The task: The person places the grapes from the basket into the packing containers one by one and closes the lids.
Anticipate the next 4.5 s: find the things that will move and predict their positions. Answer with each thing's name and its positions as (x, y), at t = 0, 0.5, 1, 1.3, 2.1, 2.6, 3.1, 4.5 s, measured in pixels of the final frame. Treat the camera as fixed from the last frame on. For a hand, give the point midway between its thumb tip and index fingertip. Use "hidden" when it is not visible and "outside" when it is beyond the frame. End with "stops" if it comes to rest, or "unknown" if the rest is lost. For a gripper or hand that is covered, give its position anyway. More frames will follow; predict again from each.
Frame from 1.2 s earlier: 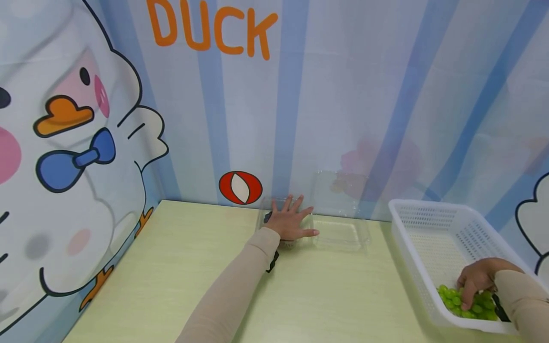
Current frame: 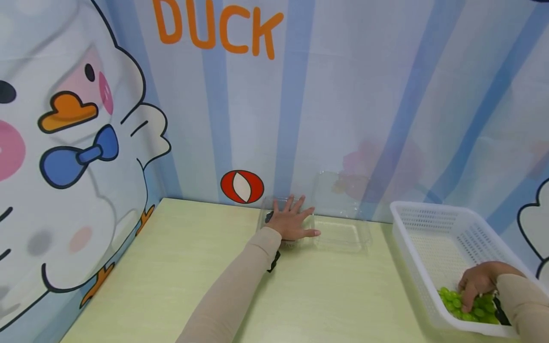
bunch of green grapes: (467, 307) (470, 304) (466, 284) (463, 270) (455, 257) (452, 245) (445, 234) (413, 217)

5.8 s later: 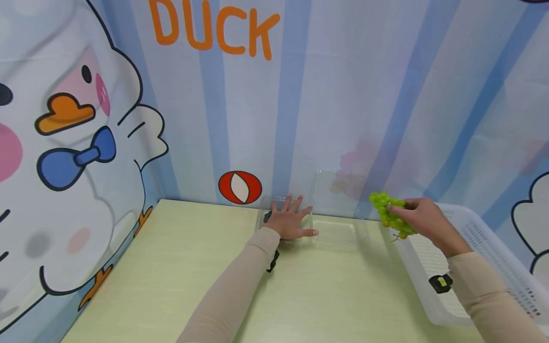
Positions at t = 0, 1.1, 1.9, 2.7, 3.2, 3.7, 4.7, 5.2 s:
bunch of green grapes: (392, 214) (384, 216) (385, 217) (382, 215) (378, 211) (373, 210) (360, 208) (355, 209)
right hand: (382, 205) (374, 207) (375, 207) (371, 207) (366, 204) (361, 203) (352, 201) (347, 202)

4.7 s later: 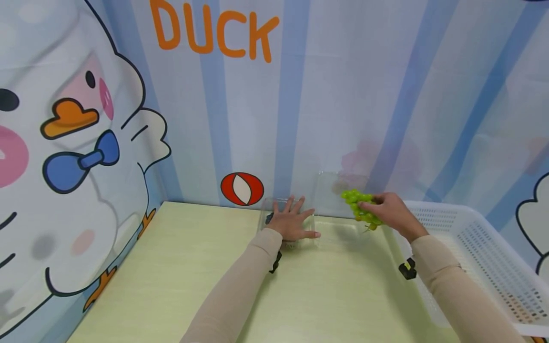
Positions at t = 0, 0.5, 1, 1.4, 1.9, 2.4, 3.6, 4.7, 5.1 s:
bunch of green grapes: (362, 209) (357, 210) (353, 210) (351, 211) (349, 212) (348, 214) (345, 219) (340, 224) (340, 224)
right hand: (354, 201) (349, 202) (348, 204) (345, 205) (344, 205) (343, 207) (339, 210) (335, 215) (334, 216)

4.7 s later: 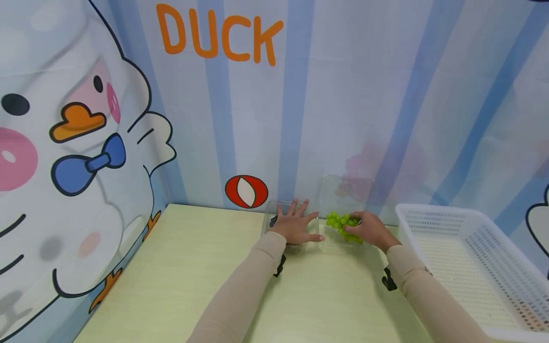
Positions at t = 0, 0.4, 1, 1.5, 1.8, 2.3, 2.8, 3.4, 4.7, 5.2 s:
bunch of green grapes: (345, 227) (344, 227) (340, 230) (336, 231) stops
right hand: (339, 218) (338, 219) (335, 222) (333, 223) stops

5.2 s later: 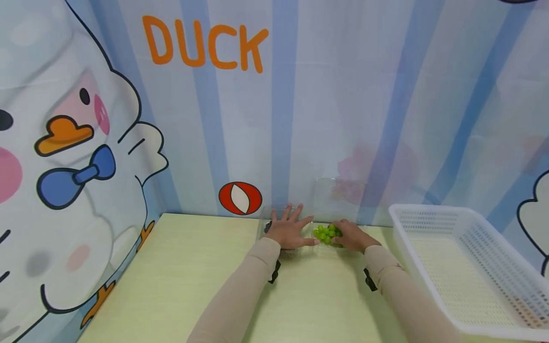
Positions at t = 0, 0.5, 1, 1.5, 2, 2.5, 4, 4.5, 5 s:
right hand: (325, 228) (329, 228) (332, 228) (335, 227) (337, 227) (337, 227) (348, 224) (360, 231) (361, 231)

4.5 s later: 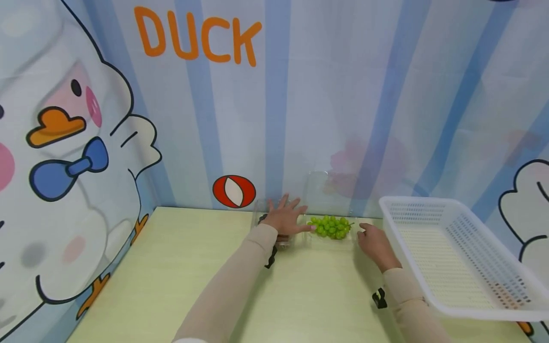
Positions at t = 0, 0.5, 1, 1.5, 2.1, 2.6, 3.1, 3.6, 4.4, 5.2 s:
clear plastic clamshell container: (331, 214) (331, 214) (331, 215) (331, 216) (329, 217) (329, 218) (329, 220) (329, 222) (328, 226) (330, 231)
left hand: (307, 213) (305, 198) (302, 189) (303, 189) (303, 191) (305, 192) (303, 196) (303, 200) (303, 207) (304, 217)

